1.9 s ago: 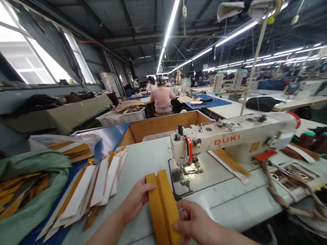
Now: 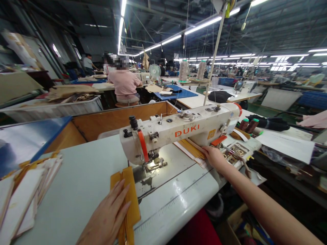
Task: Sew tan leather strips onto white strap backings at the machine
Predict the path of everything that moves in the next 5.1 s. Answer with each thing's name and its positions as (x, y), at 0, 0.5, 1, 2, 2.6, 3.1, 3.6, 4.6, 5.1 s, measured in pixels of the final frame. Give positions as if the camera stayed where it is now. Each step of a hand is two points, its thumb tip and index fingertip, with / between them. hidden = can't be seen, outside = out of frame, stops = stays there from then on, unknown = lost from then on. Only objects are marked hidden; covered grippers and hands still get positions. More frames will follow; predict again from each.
tan leather zipper panel: (129, 203) (128, 205) (120, 238) (119, 219) (134, 235) (135, 239) (137, 232) (136, 238) (137, 240)
white-backed leather strip: (196, 146) (204, 154) (132, 243) (125, 214) (144, 237) (146, 230) (147, 223) (147, 224) (148, 229)
left hand: (123, 206)/(130, 185) (128, 211)/(132, 187) (115, 224)/(128, 198) (122, 204)/(128, 187) (134, 222)/(143, 203) (136, 207)/(145, 191) (136, 206)/(144, 190) (136, 206)/(145, 190) (136, 203)/(147, 190)
right hand: (201, 151)/(201, 152) (219, 161)/(214, 160) unknown

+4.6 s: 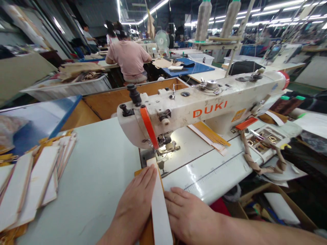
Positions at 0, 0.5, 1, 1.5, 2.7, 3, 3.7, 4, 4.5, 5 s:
tan leather zipper panel: (149, 219) (150, 221) (154, 212) (155, 203) (150, 188) (150, 187) (151, 190) (150, 188) (151, 188) (148, 177)
white-backed leather strip: (159, 206) (160, 213) (163, 200) (164, 190) (164, 185) (163, 185) (163, 185) (163, 184) (163, 183) (160, 173)
left hand: (147, 188)/(156, 172) (147, 185)/(158, 172) (152, 178)/(160, 166) (154, 168)/(160, 159) (165, 237)/(174, 221) (165, 238)/(176, 220) (166, 237)/(177, 221) (165, 236)/(175, 218) (164, 232)/(175, 217) unknown
right hand: (165, 227)/(161, 215) (158, 190)/(160, 190) (159, 182)/(164, 183) (160, 174)/(164, 175) (187, 217)/(178, 212) (187, 218)/(178, 212) (184, 219)/(176, 215) (182, 217)/(178, 216) (182, 218)/(179, 217) (176, 199)/(174, 199)

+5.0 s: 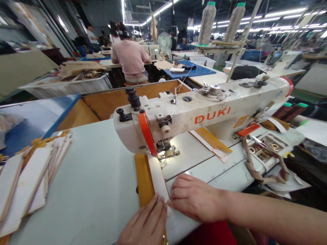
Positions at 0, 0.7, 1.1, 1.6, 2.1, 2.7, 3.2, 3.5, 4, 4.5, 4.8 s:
tan leather zipper panel: (145, 182) (142, 160) (140, 157) (129, 192) outside (138, 207) (145, 194) (145, 196) (145, 196) (142, 211) (152, 204)
white-backed leather strip: (158, 180) (156, 158) (152, 154) (133, 192) outside (114, 239) (126, 205) (129, 217) (129, 217) (123, 232) (122, 231)
white-backed leather strip: hidden hidden hidden hidden hidden hidden hidden (209, 136) (221, 136) (156, 244) (140, 223)
right hand: (174, 210)/(173, 209) (162, 171)/(162, 169) (164, 167)/(165, 169) (160, 200)/(158, 198) (183, 215)/(175, 215) outside/(131, 227) (198, 150)/(196, 143) (218, 143)/(218, 139) (237, 140)/(233, 141) outside outside/(147, 207)

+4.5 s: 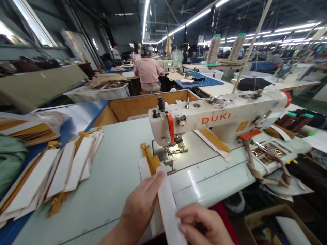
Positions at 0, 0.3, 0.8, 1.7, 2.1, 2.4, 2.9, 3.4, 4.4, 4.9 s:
tan leather zipper panel: (157, 191) (163, 189) (160, 187) (161, 197) (161, 195) (162, 200) (161, 202) (161, 205) (165, 190) (165, 190)
white-backed leather strip: (149, 191) (145, 195) (145, 204) (157, 210) (157, 208) (158, 211) (158, 211) (157, 213) (162, 189) (162, 191)
white-backed leather strip: (169, 208) (156, 196) (156, 195) (168, 201) (167, 198) (169, 200) (170, 200) (170, 202) (173, 185) (173, 187)
left hand: (156, 191)/(164, 176) (147, 180)/(153, 168) (147, 180)/(155, 168) (159, 182)/(168, 171) (159, 183)/(169, 171) (161, 183)/(169, 171) (161, 183)/(169, 171) (159, 180)/(169, 171) (168, 165)/(172, 158) (168, 165)/(172, 159)
right hand: (181, 232)/(175, 223) (167, 216)/(162, 185) (161, 202)/(163, 200) (170, 214)/(167, 199) (171, 215)/(167, 199) (172, 212)/(167, 200) (171, 212)/(167, 201) (171, 189)/(171, 185) (171, 173)/(173, 177) (171, 172)/(172, 174)

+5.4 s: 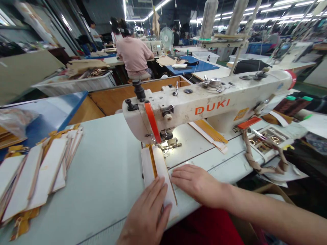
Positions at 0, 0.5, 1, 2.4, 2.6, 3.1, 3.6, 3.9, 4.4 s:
tan leather zipper panel: (155, 173) (156, 175) (156, 176) (156, 176) (156, 176) (156, 177) (154, 167) (152, 154) (149, 144)
white-backed leather strip: (148, 173) (149, 176) (149, 177) (150, 179) (150, 178) (149, 180) (147, 168) (145, 156) (143, 147)
white-backed leather strip: (164, 174) (164, 175) (164, 176) (164, 176) (164, 175) (164, 177) (161, 167) (159, 156) (157, 147)
left hand: (166, 203)/(168, 185) (156, 224)/(172, 212) (158, 225)/(172, 212) (160, 227)/(174, 214) (161, 226)/(175, 214) (163, 225)/(173, 214) (157, 203)/(169, 193) (154, 180)/(164, 174) (152, 158)/(158, 152)
right hand: (177, 189)/(170, 183) (185, 208)/(177, 203) (185, 209)/(176, 204) (185, 211)/(175, 208) (183, 213)/(177, 212) (179, 213)/(180, 213) (174, 191)/(177, 193) (168, 173)/(169, 173) (164, 157)/(166, 158)

